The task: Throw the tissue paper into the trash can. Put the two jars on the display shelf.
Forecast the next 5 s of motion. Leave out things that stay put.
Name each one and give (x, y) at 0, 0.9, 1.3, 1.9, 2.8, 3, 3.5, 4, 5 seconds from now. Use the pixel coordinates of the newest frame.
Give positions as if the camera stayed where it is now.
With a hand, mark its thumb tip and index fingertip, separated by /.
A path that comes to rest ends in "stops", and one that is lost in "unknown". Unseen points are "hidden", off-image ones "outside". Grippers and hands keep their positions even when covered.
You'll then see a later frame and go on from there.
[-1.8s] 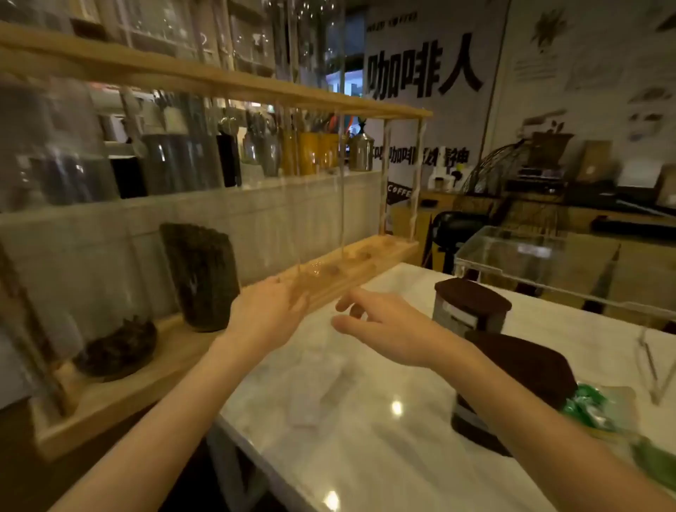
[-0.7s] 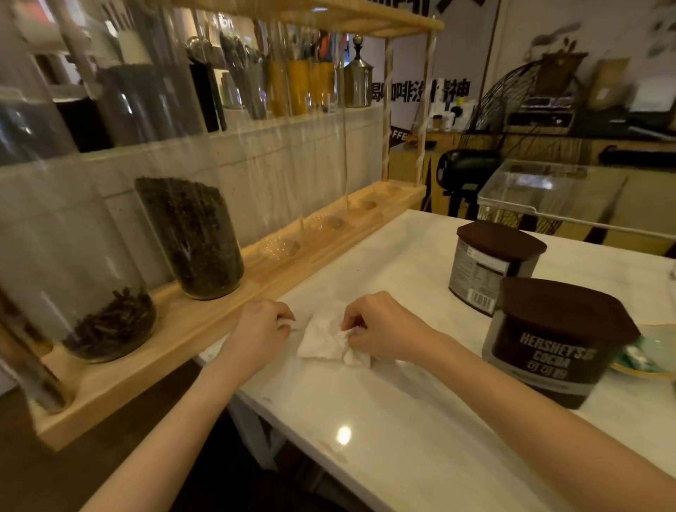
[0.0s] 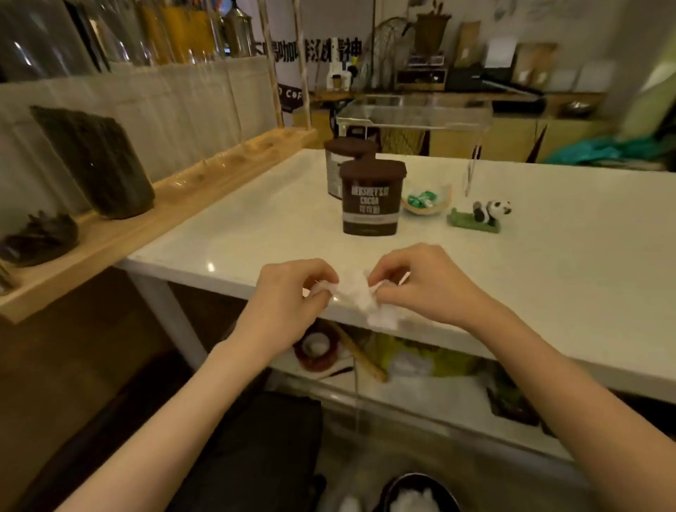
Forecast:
white tissue paper: (357, 296) (457, 507) outside (435, 511) (435, 511) hidden hidden hidden hidden
brown Hershey's cocoa jar: (372, 197) (372, 197) (372, 197) (372, 197) (372, 197) (372, 197) (372, 197) (370, 191) (363, 47)
left hand: (329, 283)/(341, 278) (417, 503)/(421, 506) outside outside/(420, 501) (440, 328)/(429, 316) (416, 253)/(403, 238) (359, 205)/(339, 164) (351, 208)/(361, 176) (374, 58)/(352, 46)
right hand: (375, 291)/(362, 290) outside outside outside/(441, 507) (496, 362)/(490, 354) (469, 280)/(464, 271) (391, 207)/(405, 181) (381, 198)/(389, 177) (390, 60)/(389, 52)

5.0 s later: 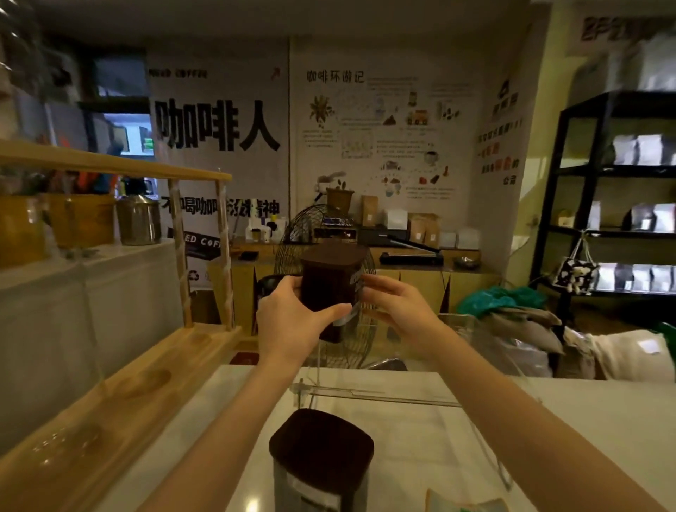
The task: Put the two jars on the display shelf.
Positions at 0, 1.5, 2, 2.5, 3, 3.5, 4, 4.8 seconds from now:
brown Hershey's cocoa jar: (333, 287) (331, 301) stops
brown Hershey's cocoa jar: (321, 470) (321, 470) (321, 470) (322, 493) (320, 506) (330, 398) (382, 332) (381, 313)
left hand: (352, 303)/(313, 279) (351, 318)/(306, 297) (287, 371)/(280, 331) outside/(283, 458) (353, 504)/(295, 435) (331, 412)/(320, 353) (376, 336)/(376, 307) (376, 310)/(367, 298)
right hand: (364, 292)/(358, 278) (362, 337)/(358, 310) (374, 492)/(370, 427) outside/(353, 463) outside/(339, 459) (350, 431)/(351, 345) (387, 360)/(395, 304) (387, 330)/(394, 299)

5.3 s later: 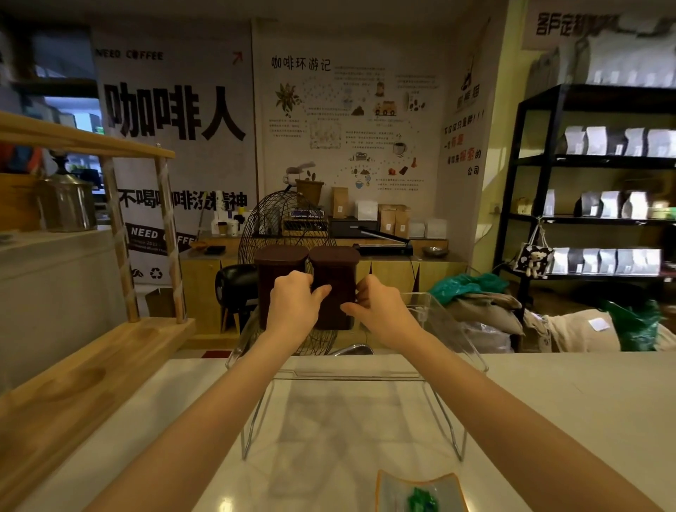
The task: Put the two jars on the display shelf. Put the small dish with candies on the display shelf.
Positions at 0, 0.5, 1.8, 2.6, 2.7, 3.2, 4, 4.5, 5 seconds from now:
small dish with green candies: (421, 496) (421, 496) outside (432, 417) (428, 366) (417, 318) (413, 304) stops
left hand: (329, 282)/(318, 290) (332, 283)/(313, 294) outside (440, 463)/(417, 400) (431, 399)/(408, 355) (422, 331)/(403, 313) (418, 313)/(402, 306) (415, 307)/(391, 295) (433, 314)/(412, 278)
right hand: (342, 305)/(352, 291) (349, 334)/(360, 321) outside/(446, 509) (472, 460)/(452, 383) (470, 401)/(457, 343) (437, 328)/(434, 290) (430, 308)/(433, 284) (427, 305)/(434, 292) (490, 388)/(479, 337)

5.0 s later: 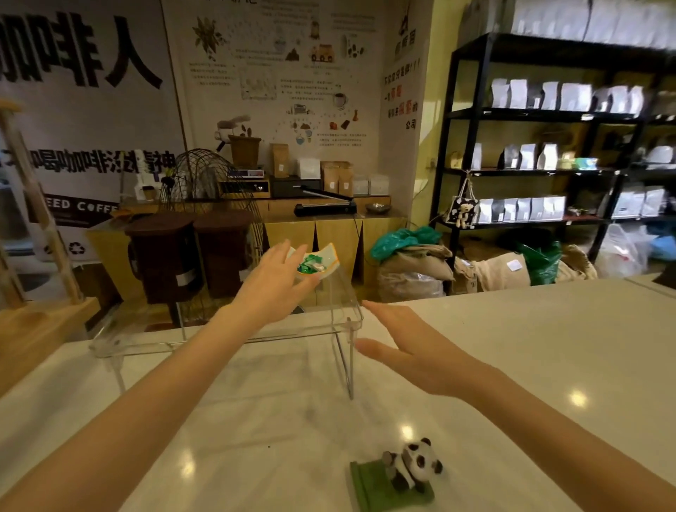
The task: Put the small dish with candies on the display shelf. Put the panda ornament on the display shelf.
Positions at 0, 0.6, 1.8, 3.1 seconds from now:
panda ornament on green base: (401, 473) (401, 473) (370, 358) (322, 282)
left hand: (320, 273)/(305, 239) (410, 503)/(393, 405) (349, 389)/(353, 354) (304, 296)/(303, 281)
right hand: (353, 338)/(356, 292) (414, 498)/(397, 425) (395, 361)/(377, 332) (331, 274)/(335, 252)

